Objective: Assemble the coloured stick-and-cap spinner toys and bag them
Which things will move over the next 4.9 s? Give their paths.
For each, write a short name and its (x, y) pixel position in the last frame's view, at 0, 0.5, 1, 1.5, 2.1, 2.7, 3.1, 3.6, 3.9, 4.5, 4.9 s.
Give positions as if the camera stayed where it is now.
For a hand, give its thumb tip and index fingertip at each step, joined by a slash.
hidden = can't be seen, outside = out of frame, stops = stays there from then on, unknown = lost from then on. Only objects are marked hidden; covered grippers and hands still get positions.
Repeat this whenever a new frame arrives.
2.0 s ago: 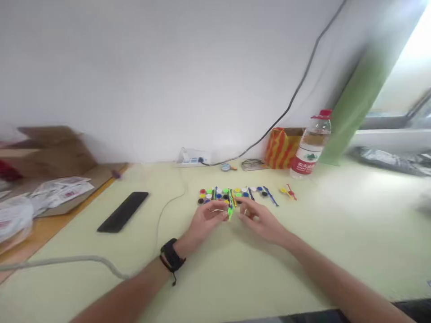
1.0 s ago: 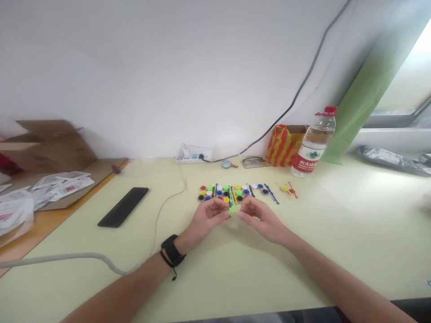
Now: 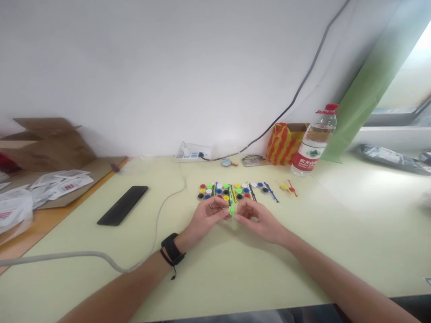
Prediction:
green stick-and-cap spinner: (232, 210) (232, 212) (232, 211) (232, 210) (233, 212) (234, 211) (234, 208) (236, 212) (235, 211) (287, 189) hidden
left hand: (230, 211)/(228, 208) (231, 212)/(229, 209) (233, 213)/(229, 210) (231, 211)/(228, 209) (232, 212)/(230, 209) (235, 218)/(231, 210) (234, 215)/(229, 209) (237, 220)/(232, 212) (236, 219)/(231, 210) (237, 221)/(235, 222) (238, 221)/(236, 223)
right hand: (236, 217)/(240, 219) (238, 218)/(235, 198) (238, 214)/(239, 213) (239, 213)/(239, 192) (237, 215)/(238, 215) (236, 215)/(237, 216) (243, 203)/(246, 222) (238, 211)/(238, 215) (238, 215)/(245, 222) (286, 192)/(289, 197) (279, 191)/(277, 192)

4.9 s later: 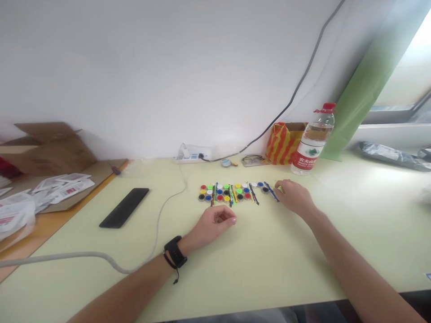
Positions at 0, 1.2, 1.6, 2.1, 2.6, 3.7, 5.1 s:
black spinner stick: (270, 189) (269, 190) (271, 187) (270, 186) (271, 189) (237, 218) (231, 215)
black spinner cap: (265, 189) (265, 189) (265, 189) (265, 189) (265, 189) (232, 223) (233, 214)
left hand: (238, 221)/(236, 222) (239, 221)/(236, 224) (238, 221)/(236, 223) (238, 222)/(236, 224) (238, 222)/(236, 224) (238, 230)/(237, 223) (237, 220)/(240, 215)
right hand: (279, 191)/(277, 191) (275, 192)/(273, 193) (278, 185)/(277, 186) (278, 188)/(275, 189) (279, 191)/(277, 192) (247, 219)/(246, 225) (241, 220)/(242, 219)

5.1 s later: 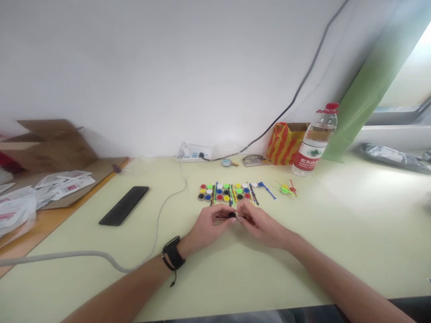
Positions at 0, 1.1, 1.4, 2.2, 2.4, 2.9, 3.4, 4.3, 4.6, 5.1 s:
left hand: (237, 220)/(239, 215) (236, 222)/(235, 219) (235, 217)/(236, 212) (234, 219)/(232, 212) (235, 219)/(232, 212) (235, 219)/(232, 212) (234, 216)/(231, 209) (234, 216)/(231, 208) (234, 217)/(232, 210) (234, 219)/(233, 212)
right hand: (241, 220)/(241, 220) (241, 218)/(243, 222) (245, 209)/(241, 203) (247, 205)/(261, 219) (241, 213)/(246, 214) (241, 217)/(238, 210) (245, 205)/(239, 199) (251, 199)/(261, 217) (241, 212)/(245, 211) (241, 217)/(241, 212)

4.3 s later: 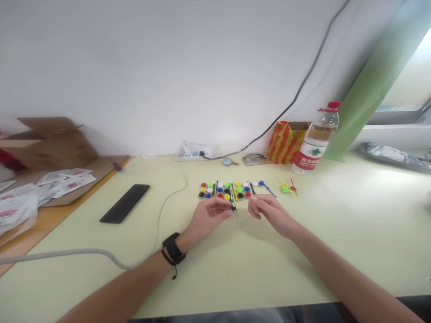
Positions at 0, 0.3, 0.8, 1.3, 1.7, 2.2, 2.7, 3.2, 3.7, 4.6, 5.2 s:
right hand: (251, 198)/(261, 216) (241, 211)/(245, 210) (240, 216)/(241, 211) (245, 208)/(242, 189) (242, 209)/(248, 212) (240, 215)/(238, 206) (246, 203)/(255, 224) (241, 212)/(240, 209) (245, 207)/(251, 226) (242, 211)/(238, 194) (242, 206)/(247, 209)

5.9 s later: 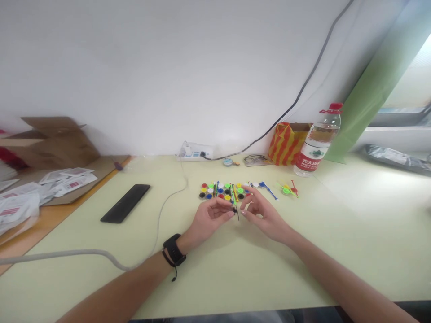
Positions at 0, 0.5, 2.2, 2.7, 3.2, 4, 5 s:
black spinner stick: (238, 212) (238, 215) (278, 188) (274, 185) stops
black spinner cap: (235, 210) (234, 211) (277, 188) stops
black smartphone: (126, 204) (126, 204) (126, 204) (126, 204) (129, 200) (120, 192) (133, 190)
left hand: (235, 215)/(232, 209) (235, 215)/(232, 210) outside (126, 205)/(107, 193) (142, 195)/(128, 185) (133, 191)/(129, 187) (128, 184)/(139, 178)
right hand: (243, 212)/(241, 191) (242, 210)/(247, 211) (284, 184)/(291, 195) (299, 182)/(301, 176) (293, 185)/(297, 174) (292, 187)/(293, 177) (290, 191)/(289, 188)

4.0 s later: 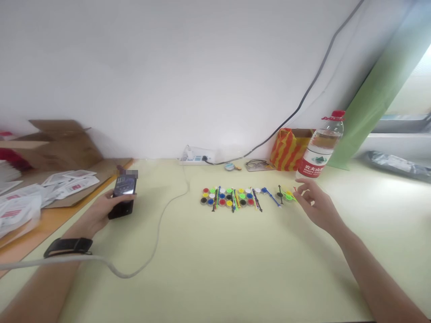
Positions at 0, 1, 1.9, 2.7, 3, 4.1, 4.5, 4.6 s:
black smartphone: (123, 196) (137, 195) (135, 197) (134, 199) (129, 207) (133, 209) (130, 211) (130, 211)
left hand: (136, 195)/(132, 191) (132, 189)/(142, 182) (125, 186)/(140, 182) (127, 185)/(141, 186) (144, 201)/(137, 189) (142, 204)/(130, 208) (129, 205)/(114, 205) unknown
right hand: (296, 194)/(297, 184) (294, 198)/(293, 195) (292, 201)/(292, 201) (293, 201)/(293, 203) (292, 201)/(292, 203) (287, 206)/(285, 207) (281, 206)/(278, 206) (281, 205)/(277, 205)

